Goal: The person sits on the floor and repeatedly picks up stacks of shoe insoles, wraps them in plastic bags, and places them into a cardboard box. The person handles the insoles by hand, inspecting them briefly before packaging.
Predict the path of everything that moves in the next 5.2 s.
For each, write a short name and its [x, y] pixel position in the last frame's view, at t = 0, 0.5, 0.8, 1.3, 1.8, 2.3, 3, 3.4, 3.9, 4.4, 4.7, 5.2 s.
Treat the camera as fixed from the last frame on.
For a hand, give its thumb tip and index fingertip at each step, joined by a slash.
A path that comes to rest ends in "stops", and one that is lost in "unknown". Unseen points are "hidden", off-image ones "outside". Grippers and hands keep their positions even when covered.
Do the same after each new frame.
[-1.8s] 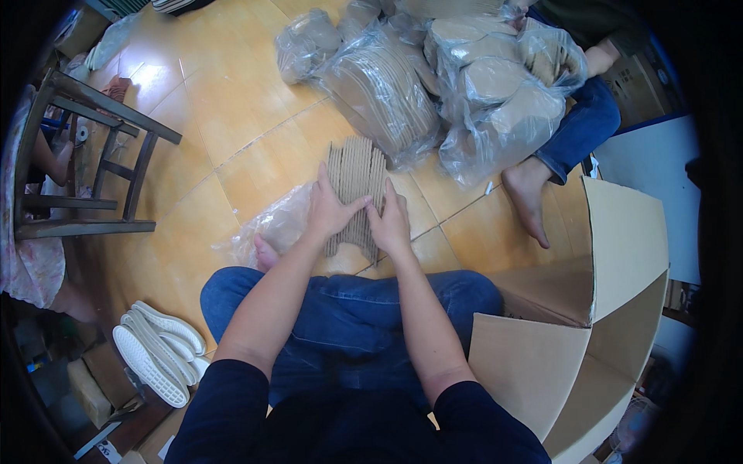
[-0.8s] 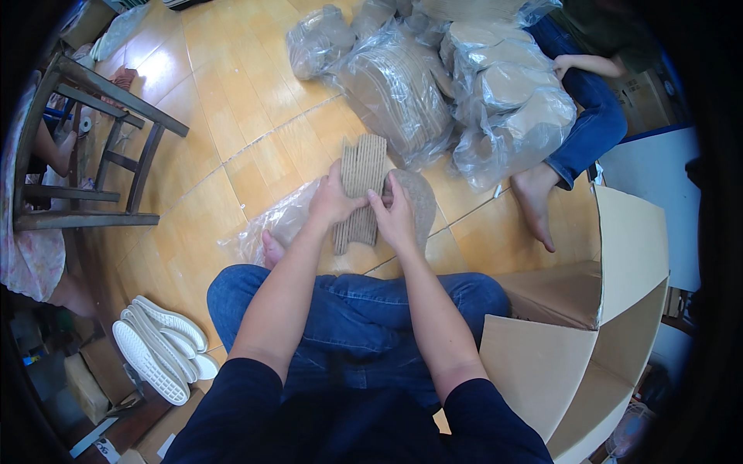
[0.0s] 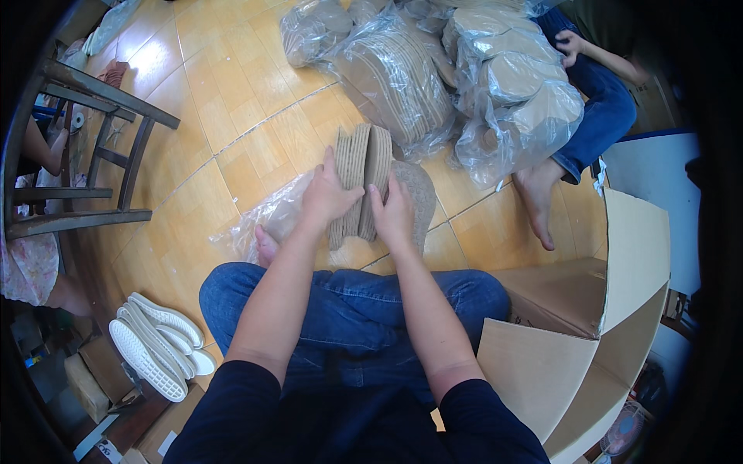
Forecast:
stack of brown insoles: [359, 183] [354, 180] [310, 138] [414, 189] [390, 198] [378, 201] [412, 134] [413, 266] [460, 314] [465, 282] [432, 262] [428, 268]
small stack of brown insoles: [416, 203] [416, 203] [416, 203] hidden hidden hidden [359, 188] hidden hidden hidden hidden hidden
left hand: [362, 189]/[326, 148] [359, 179]/[324, 149] [318, 139]/[287, 124] [413, 219]/[402, 153] [354, 189]/[357, 180] [346, 199]/[340, 194] [348, 176]/[329, 167] [338, 256]/[414, 214] [445, 360]/[483, 283] [461, 348]/[478, 249] [445, 330]/[467, 249] [458, 318]/[468, 238]
right hand: [372, 190]/[394, 169] [369, 201]/[395, 168] [345, 226]/[357, 203] [407, 196]/[448, 160] [427, 189]/[419, 182] [400, 195]/[437, 187] [395, 178]/[450, 139] [413, 298]/[439, 188] [480, 356]/[485, 264] [511, 341]/[506, 273] [590, 261]/[598, 189] [587, 244]/[586, 193]

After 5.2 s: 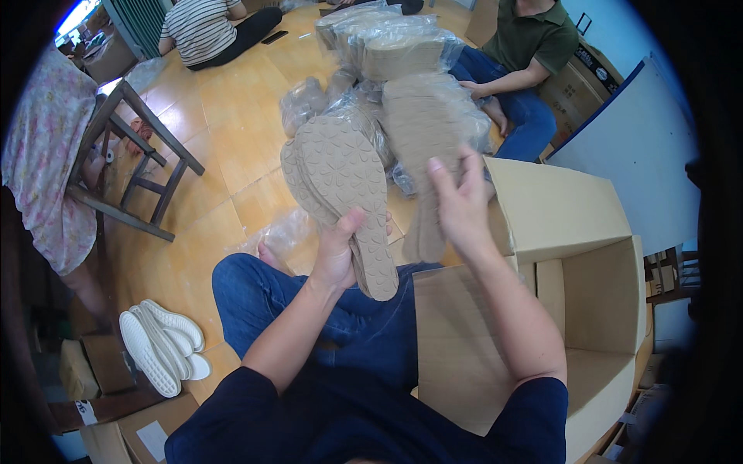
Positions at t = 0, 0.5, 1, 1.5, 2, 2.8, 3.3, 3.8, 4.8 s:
stack of brown insoles: [342, 195] [342, 193] [351, 195] [345, 202] [295, 211] [369, 189] [359, 201] [333, 197] [363, 198]
left hand: [357, 210]/[370, 189] [360, 211]/[368, 189] [351, 211]/[373, 187] [361, 211]/[367, 182] [294, 198]/[297, 192] [360, 200]/[358, 169] [305, 190]/[371, 180] [293, 182]/[341, 164] [299, 178]/[332, 158]
right hand: [430, 166]/[437, 150] [423, 169]/[438, 144] [427, 167]/[434, 141] [426, 169]/[458, 132] [436, 170]/[472, 132] [397, 199]/[404, 190] [412, 179]/[408, 187] [456, 155]/[450, 139] [409, 185]/[396, 181]

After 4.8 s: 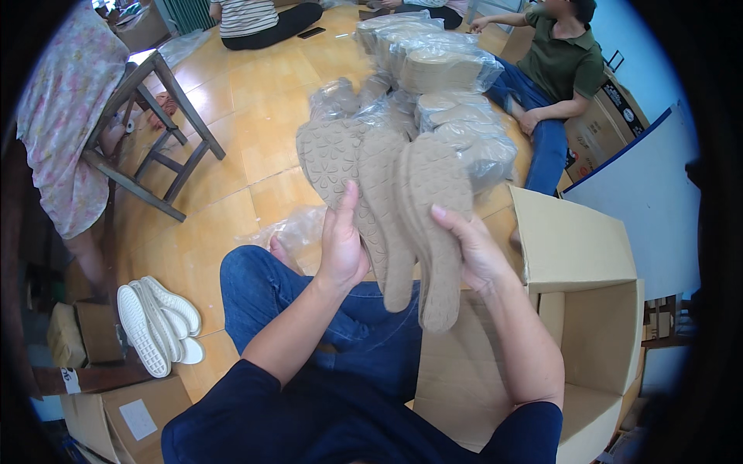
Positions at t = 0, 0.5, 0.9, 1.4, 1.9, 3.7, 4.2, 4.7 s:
stack of brown insoles: [389, 209] [394, 206] [413, 211] [435, 218] [399, 244] [387, 225] stops
small stack of brown insoles: [351, 223] [351, 223] [351, 223] [351, 223] hidden [344, 234] [351, 229] [327, 220]
single brown insole: hidden hidden hidden [325, 172] [341, 172] hidden hidden hidden
left hand: [332, 181]/[365, 165] [318, 181]/[361, 160] [351, 186]/[384, 172] [314, 175]/[317, 157] [335, 174]/[327, 145] [356, 228]/[326, 221] [358, 220]/[355, 222] [327, 204]/[335, 204]
right hand: [441, 205]/[426, 198] [451, 200]/[433, 190] [465, 197]/[433, 188] [424, 196]/[437, 192] [389, 229]/[398, 226] [470, 194]/[484, 159] [382, 279]/[376, 252] [396, 239]/[403, 207]

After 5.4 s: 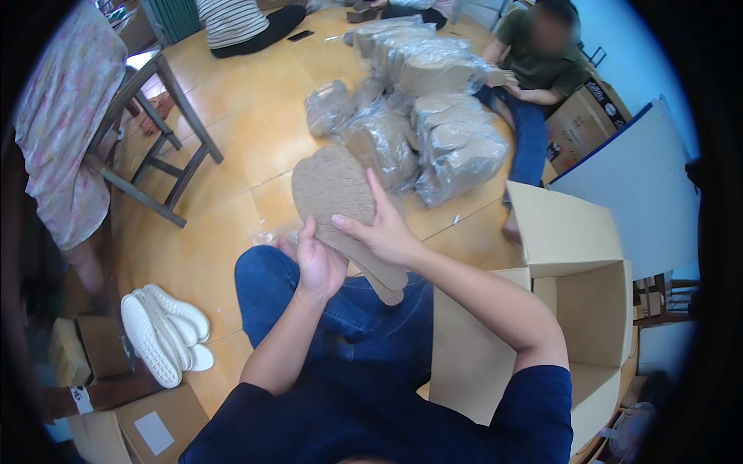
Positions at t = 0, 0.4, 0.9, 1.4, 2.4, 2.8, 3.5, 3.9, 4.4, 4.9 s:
stack of brown insoles: [344, 215] [408, 223] [393, 214] [399, 212] [364, 209] [386, 211] [392, 205] [401, 213] [398, 207] [373, 197]
left hand: [307, 221]/[332, 201] [383, 236]/[406, 216] [388, 232]/[382, 198] [387, 236]/[395, 208] [331, 203]/[353, 194] [375, 217]/[371, 194] [372, 211]/[370, 193] [349, 202]/[374, 193] [358, 203]/[371, 190] [332, 194]/[367, 180]
right hand: [339, 219]/[371, 174] [417, 222]/[418, 188] [414, 223]/[418, 214] [434, 195]/[428, 198] [460, 174]/[447, 177] [425, 198]/[414, 207] [425, 199]/[414, 194] [444, 187]/[418, 192] [443, 188]/[414, 193] [469, 170]/[428, 184]

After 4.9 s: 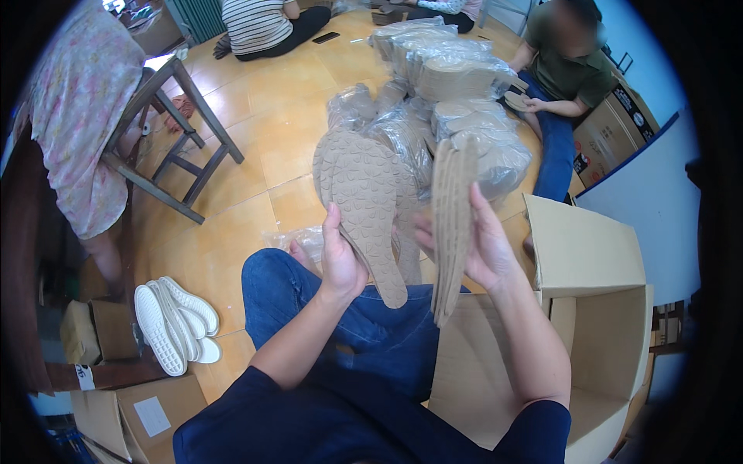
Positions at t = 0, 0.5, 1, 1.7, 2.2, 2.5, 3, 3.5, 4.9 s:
stack of brown insoles: [369, 209] [403, 220] [405, 219] [418, 238] [365, 204] [348, 202] [359, 195] [353, 197] [384, 236]
single brown insole: hidden hidden hidden hidden [444, 190] [441, 168] hidden hidden hidden
left hand: [333, 203]/[373, 189] [336, 205]/[373, 188] [352, 207]/[378, 194] [408, 253]/[411, 225] [329, 195]/[367, 189] [333, 180]/[356, 183] [346, 182]/[363, 183] [339, 179]/[357, 180] [377, 237]/[363, 205]
right hand: [479, 182]/[436, 196] [466, 194]/[428, 195] [458, 205]/[429, 200] [430, 223]/[428, 206] [454, 207]/[450, 188] [451, 182]/[445, 174] [644, 76]/[640, 75] [404, 202]/[405, 192] [388, 224]/[420, 236]

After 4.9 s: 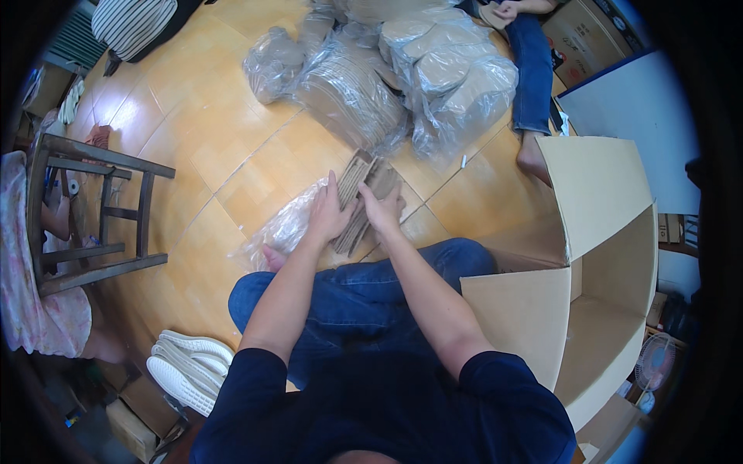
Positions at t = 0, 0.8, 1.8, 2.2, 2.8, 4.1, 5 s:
stack of brown insoles: [362, 200] [363, 214] [371, 190] [344, 228] [439, 261] [520, 201] [503, 198]
clear plastic bag: [286, 227] [286, 227] [286, 227] [286, 227] [286, 227] [291, 224] [357, 178]
left hand: [355, 204]/[326, 171] [356, 247]/[355, 187] [377, 224]/[341, 163] [266, 224]/[345, 173] [431, 295]/[418, 191] [302, 199]/[298, 205] [334, 204]/[332, 194]
right hand: [362, 186]/[402, 183] [392, 175]/[405, 167] [415, 128]/[402, 122] [543, 105]/[495, 44] [450, 348]/[498, 197] [494, 269]/[574, 151] [534, 195]/[480, 161]

